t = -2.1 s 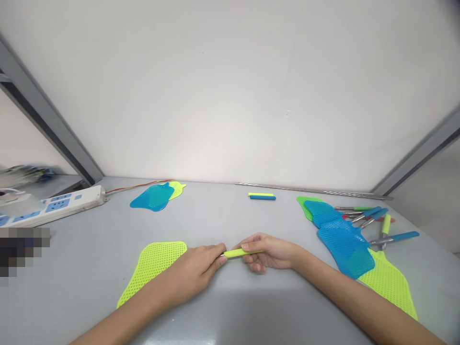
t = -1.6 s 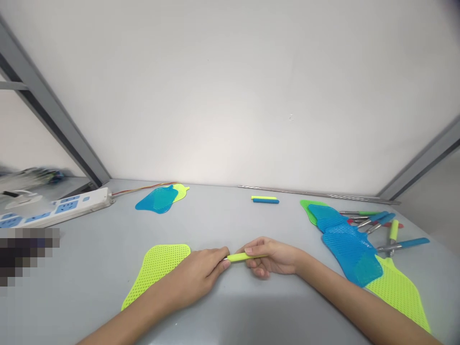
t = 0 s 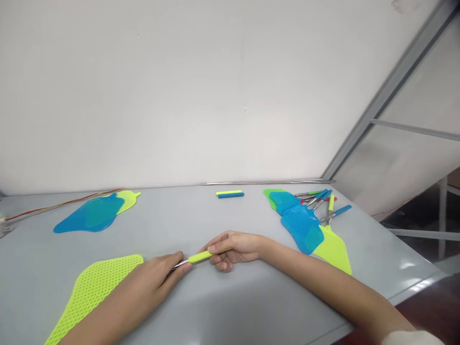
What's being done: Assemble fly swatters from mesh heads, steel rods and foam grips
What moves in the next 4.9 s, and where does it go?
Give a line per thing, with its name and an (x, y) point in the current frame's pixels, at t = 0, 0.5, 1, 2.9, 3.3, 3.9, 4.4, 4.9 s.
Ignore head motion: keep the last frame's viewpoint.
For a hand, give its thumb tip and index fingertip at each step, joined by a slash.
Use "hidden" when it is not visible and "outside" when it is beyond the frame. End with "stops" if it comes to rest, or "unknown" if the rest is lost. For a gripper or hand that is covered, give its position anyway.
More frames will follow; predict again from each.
lime-green fly swatter with foam grip: (101, 287) (101, 288) (233, 293) (302, 233) (300, 235) (292, 226) stops
left hand: (190, 265)/(183, 279) (186, 265)/(186, 257) (180, 268)/(191, 246) (168, 249)/(175, 243) (103, 219)/(85, 207) (101, 225)/(89, 216) (107, 225)/(88, 218) (110, 224)/(91, 216)
right hand: (214, 253)/(204, 257) (219, 227)/(207, 232) (265, 179)/(255, 191) (322, 196)/(319, 195) (310, 197)/(306, 196) (278, 191)/(275, 191) (258, 182)/(258, 185) (255, 189)/(257, 189)

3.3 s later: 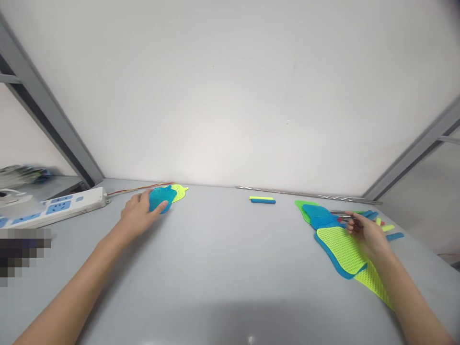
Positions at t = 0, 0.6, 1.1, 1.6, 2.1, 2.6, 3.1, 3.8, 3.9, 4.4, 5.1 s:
long steel rod: (309, 194) (309, 194) (309, 193) (307, 198) (308, 198) (309, 193) (311, 187) (284, 198) (285, 198) (287, 195) (289, 195)
left hand: (167, 202)/(155, 191) (163, 207)/(154, 199) stops
right hand: (351, 214)/(346, 212) (315, 201)/(311, 201) (290, 190)/(290, 193) (287, 196)/(288, 197) (288, 196)/(289, 198) (289, 187)/(291, 190) (283, 184)/(286, 188) (269, 196)/(269, 204) (269, 197)/(269, 206) (276, 195)/(275, 203) (279, 195)/(279, 203)

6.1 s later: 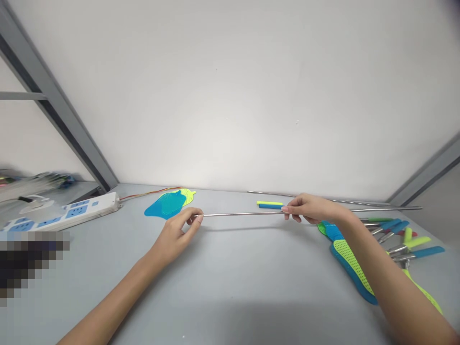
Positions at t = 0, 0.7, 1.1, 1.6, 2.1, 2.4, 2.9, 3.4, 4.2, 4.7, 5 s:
long steel rod: (303, 212) (303, 224) (303, 228) (306, 234) (303, 237) (301, 237) (301, 236) (308, 240) (330, 237) (332, 240) (329, 237)
left hand: (201, 219)/(203, 220) (205, 227)/(198, 240) (214, 236)/(208, 249) (218, 240)/(212, 255) (213, 233)/(206, 248) (212, 231)/(205, 246) (210, 230)/(205, 245) (218, 239)/(209, 256) (220, 243)/(212, 257) (222, 242)/(212, 257) (224, 243)/(213, 259)
right hand: (285, 210)/(289, 222) (280, 223)/(288, 234) (272, 230)/(280, 241) (269, 238)/(276, 247) (264, 235)/(267, 246) (251, 227)/(243, 231) (246, 230)/(236, 234) (251, 234)/(243, 234) (249, 240)/(244, 242) (251, 242)/(250, 243) (251, 241)/(250, 244)

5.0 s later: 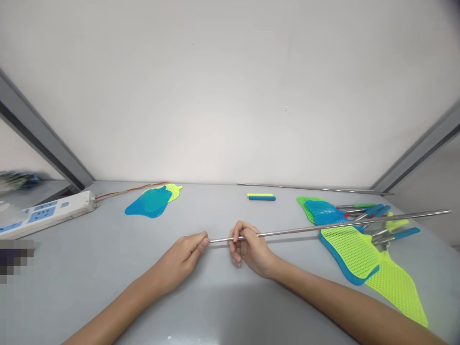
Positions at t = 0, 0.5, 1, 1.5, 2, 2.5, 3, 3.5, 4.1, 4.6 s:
long steel rod: (316, 227) (308, 238) (313, 238) (321, 232) (324, 227) (327, 241) (326, 251) (326, 258) (318, 251) (318, 246)
left hand: (210, 240)/(199, 257) (206, 240)/(195, 259) (208, 242)/(197, 261) (218, 254)/(208, 275) (223, 260)/(217, 283) (220, 255)/(210, 275) (219, 253)/(214, 271) (216, 251)/(217, 267) (210, 242)/(209, 255) (211, 248)/(214, 253)
right hand: (239, 235)/(237, 239) (239, 233)/(230, 238) (240, 236)/(234, 244) (235, 243)/(236, 254) (232, 250)/(233, 260) (231, 247)/(231, 257) (230, 245)/(230, 257) (227, 244)/(230, 258) (231, 234)/(239, 250) (232, 234)/(240, 257)

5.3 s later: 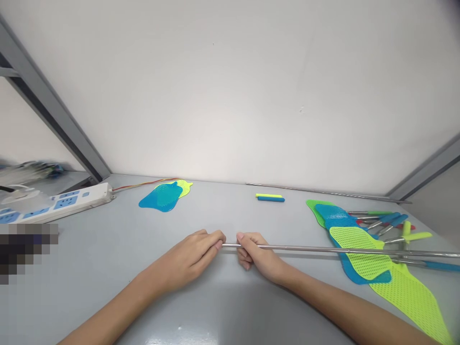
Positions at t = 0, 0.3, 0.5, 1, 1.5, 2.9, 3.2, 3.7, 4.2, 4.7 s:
long steel rod: (331, 249) (330, 253) (330, 252) (331, 260) (328, 249) (322, 239) (326, 236) (304, 221) stops
left hand: (221, 245)/(224, 256) (218, 243)/(223, 253) (218, 244)/(222, 255) (226, 250)/(235, 242) (229, 250)/(234, 253) (226, 255)/(221, 268) (222, 247)/(215, 263) (210, 229)/(200, 246) (210, 229)/(206, 241) (212, 235)/(204, 249)
right hand: (240, 234)/(249, 256) (239, 236)/(247, 257) (239, 236)/(247, 258) (235, 243)/(244, 263) (232, 248)/(243, 264) (230, 250)/(243, 262) (237, 237)/(246, 253) (269, 209)/(269, 231) (270, 209)/(273, 228) (273, 212)/(275, 232)

